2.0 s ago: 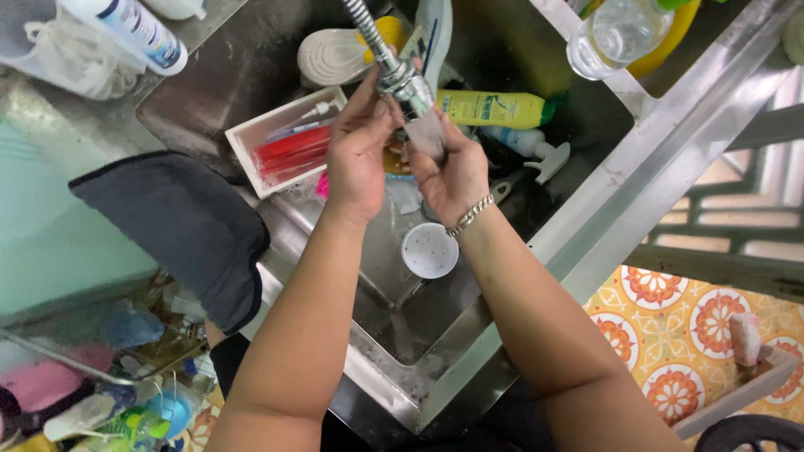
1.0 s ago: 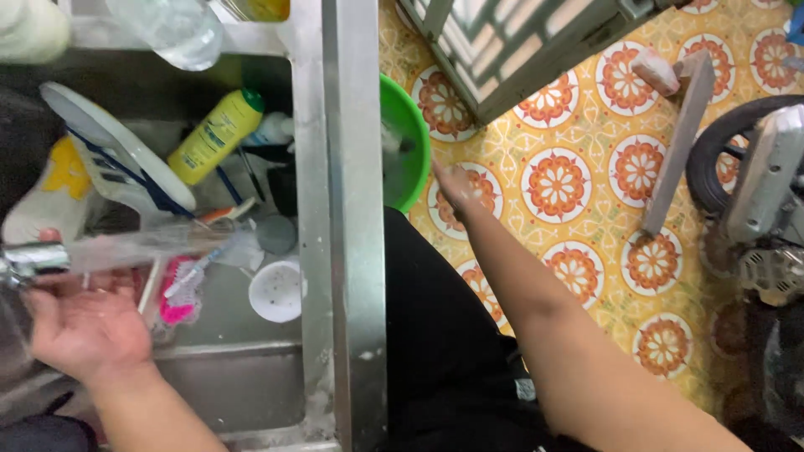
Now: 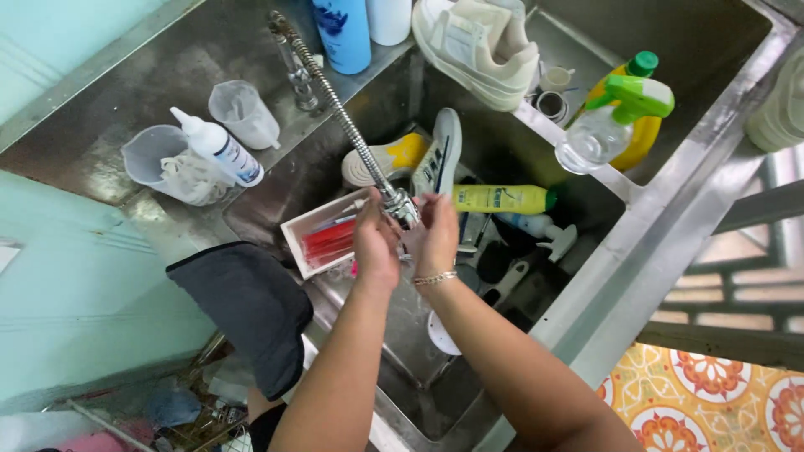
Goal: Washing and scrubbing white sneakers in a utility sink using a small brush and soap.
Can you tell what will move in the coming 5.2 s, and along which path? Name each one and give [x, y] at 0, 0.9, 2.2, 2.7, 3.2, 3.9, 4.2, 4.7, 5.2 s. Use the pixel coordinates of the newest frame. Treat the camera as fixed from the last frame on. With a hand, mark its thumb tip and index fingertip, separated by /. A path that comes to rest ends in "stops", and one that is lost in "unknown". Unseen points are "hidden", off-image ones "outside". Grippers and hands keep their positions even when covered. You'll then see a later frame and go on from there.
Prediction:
white sneaker: [779, 107] hidden outside outside [606, 311] [489, 264] [497, 267] [497, 237] [495, 232]
left hand: [369, 194]/[388, 192] [381, 221]/[396, 210] [404, 227]/[407, 228] [433, 235]/[432, 231] [470, 262]/[480, 242] [437, 237]/[466, 234] [454, 238]/[458, 227] [440, 241]/[463, 248] [454, 245]/[478, 235]
right hand: [447, 200]/[425, 196] [366, 251]/[371, 209] [707, 146]/[799, 131] [787, 325]/outside [616, 409]/[674, 359] [535, 291]/[525, 255] [508, 277]/[494, 254] [485, 291]/[506, 237] [478, 285]/[503, 230]

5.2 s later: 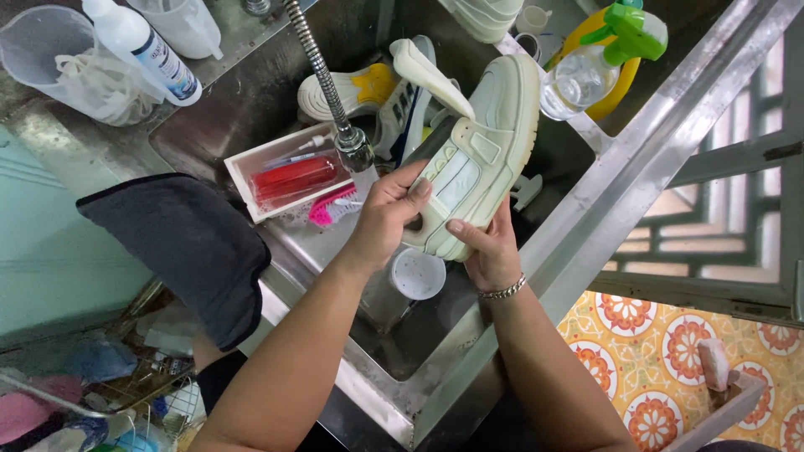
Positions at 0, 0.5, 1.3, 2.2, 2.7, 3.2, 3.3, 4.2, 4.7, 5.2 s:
white sneaker: [475, 163] [472, 163] [459, 175] [414, 187] [406, 192] [400, 199] [402, 195] [405, 189] [421, 176] [433, 175]
chrome flexible faucet sprayer: [353, 146] [353, 146] [353, 146] [347, 145] [380, 141] [384, 138] [383, 137] [384, 135] [381, 142] [380, 144]
left hand: [428, 180]/[453, 170] [426, 182]/[447, 169] [393, 154]/[439, 148] [347, 137]/[351, 124] [368, 145]/[371, 118] [374, 145]/[368, 113] [372, 144]/[367, 113] [373, 141]/[367, 111] [371, 148]/[367, 117] [367, 149]/[364, 120]
right hand: [450, 226]/[477, 168] [498, 180]/[475, 155] [495, 167]/[464, 156] [423, 176]/[434, 156] [415, 185]/[419, 156] [408, 194]/[410, 162] [411, 192]/[413, 161] [415, 190]/[418, 157] [433, 172]/[432, 149] [465, 151]/[429, 155]

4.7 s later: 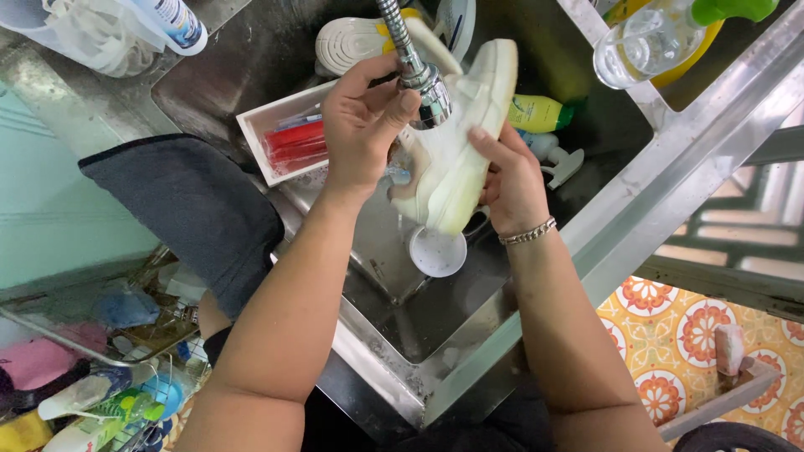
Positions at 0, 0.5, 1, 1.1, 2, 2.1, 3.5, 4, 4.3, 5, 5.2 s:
white sneaker: [460, 138] [474, 138] [495, 119] [494, 115] [488, 116] [454, 155] [371, 358] [365, 343] [362, 351] [353, 364] [354, 393]
orange-handled white scrub brush: hidden hidden [438, 147] [438, 147] hidden hidden [416, 135] [442, 116] [446, 205] [454, 237] [480, 270]
chrome flexible faucet sprayer: [425, 94] [422, 97] [387, 95] [387, 95] [387, 95] [387, 95] [387, 95] [387, 95] [387, 95] hidden hidden
left hand: [416, 101]/[411, 63] [410, 101]/[407, 66] [346, 51]/[349, 35] [332, 41]/[331, 25] [331, 53]/outside [367, 188]/[360, 151] outside/[378, 446] [363, 449]/[367, 446] [362, 444]/outside [372, 443]/[322, 444] outside/[332, 447]
right hand: [476, 134]/[474, 108] [515, 113]/[470, 115] [538, 111]/[491, 102] [536, 112]/[490, 104] [537, 112]/[484, 103] [504, 137]/[455, 132] [436, 156]/[437, 129] [432, 142]/[439, 127] [433, 212]/[441, 206] [453, 233]/[461, 224] [498, 290]/[497, 258]

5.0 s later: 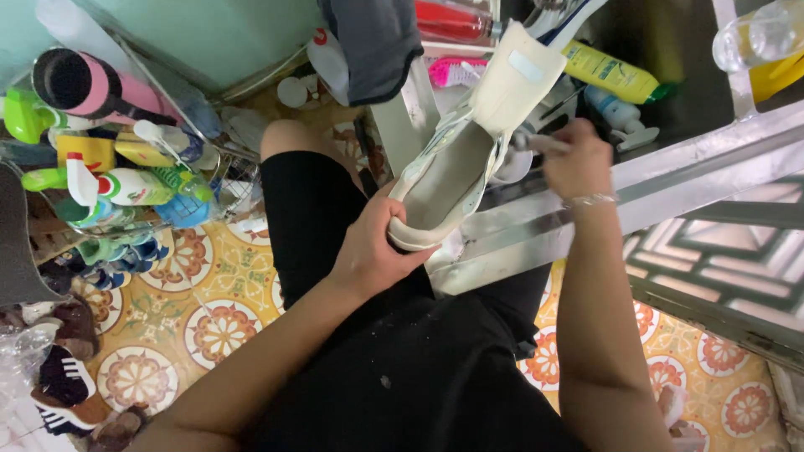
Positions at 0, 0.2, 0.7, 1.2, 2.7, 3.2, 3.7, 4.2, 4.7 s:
white sneaker: [462, 157] [461, 170] [482, 213] [496, 217] [510, 210] [513, 211] [519, 197] [512, 208] [509, 209]
orange-handled white scrub brush: [548, 144] [578, 155] [547, 215] [537, 236] [549, 233] [551, 237] [501, 276] [550, 226] [538, 236]
left hand: [434, 246]/[401, 217] [452, 249]/[412, 218] [447, 273]/[416, 230] [469, 277]/[483, 200] [490, 288]/[484, 248] [495, 289]/[491, 246] [493, 284]/[483, 241] [489, 279]/[493, 232] [484, 280]/[487, 240]
right hand: [548, 142]/[556, 139] [581, 184]/[592, 157] [554, 230]/[549, 206] [513, 239]/[532, 222] [521, 246]/[530, 232] [524, 242]/[536, 226] [509, 265]/[512, 261] [526, 233]/[543, 225] [521, 237]/[534, 218]

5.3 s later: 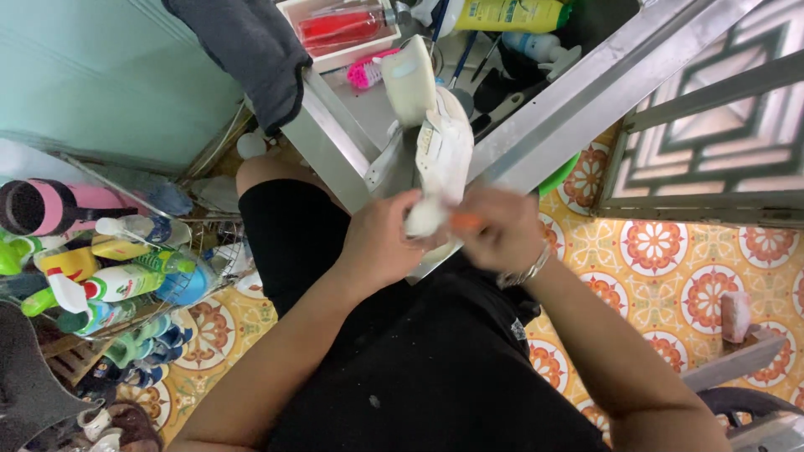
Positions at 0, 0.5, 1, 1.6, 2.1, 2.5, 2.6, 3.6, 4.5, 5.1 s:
white sneaker: [437, 153] [433, 145] [431, 145] [431, 143] [432, 142] [431, 144] [435, 141] [433, 135] stops
orange-handled white scrub brush: [454, 220] [454, 240] [496, 202] [483, 215] [500, 208] [481, 227] [493, 219] [476, 216] [464, 234] [466, 228]
left hand: [445, 239]/[430, 206] [437, 245]/[440, 204] [444, 231]/[447, 205] [451, 231]/[450, 202] [453, 229]/[452, 192] [445, 230]/[450, 193] [442, 233]/[452, 193] [445, 230]/[451, 197] [448, 231]/[450, 198] [432, 228]/[445, 199]
right hand: [444, 224]/[451, 205] [445, 239]/[457, 216] [472, 215]/[483, 198] [469, 223]/[479, 205] [477, 225]/[490, 203] [470, 235]/[482, 211] [476, 235]/[486, 212] [464, 226]/[476, 201] [460, 238]/[467, 217] [464, 225]/[471, 206]

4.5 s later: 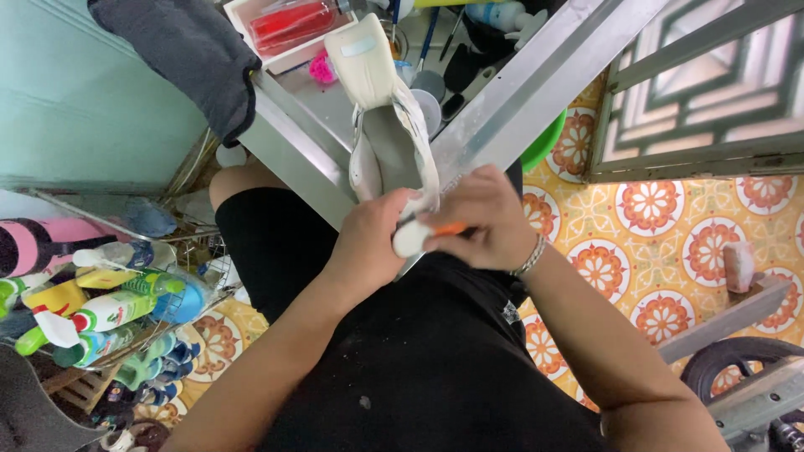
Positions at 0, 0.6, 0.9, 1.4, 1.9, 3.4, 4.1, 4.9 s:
white sneaker: [392, 136] [391, 135] [391, 146] [403, 148] [366, 153] [396, 186] [401, 190] [401, 197]
orange-handled white scrub brush: [436, 232] [436, 225] [476, 137] [482, 125] hidden [451, 127] [460, 111] [446, 133]
left hand: [421, 230]/[418, 196] [405, 229]/[413, 197] [417, 238]/[417, 202] [378, 206]/[381, 155] [392, 146]/[360, 131] [418, 166]/[412, 121] [421, 167]/[418, 133] [438, 165]/[425, 132]
right hand: [433, 236]/[437, 215] [434, 223]/[439, 203] [474, 144]/[480, 132] [451, 168]/[449, 150] [434, 123]/[434, 105] [455, 134]/[452, 127] [450, 126]/[451, 112] [440, 141]/[440, 121]

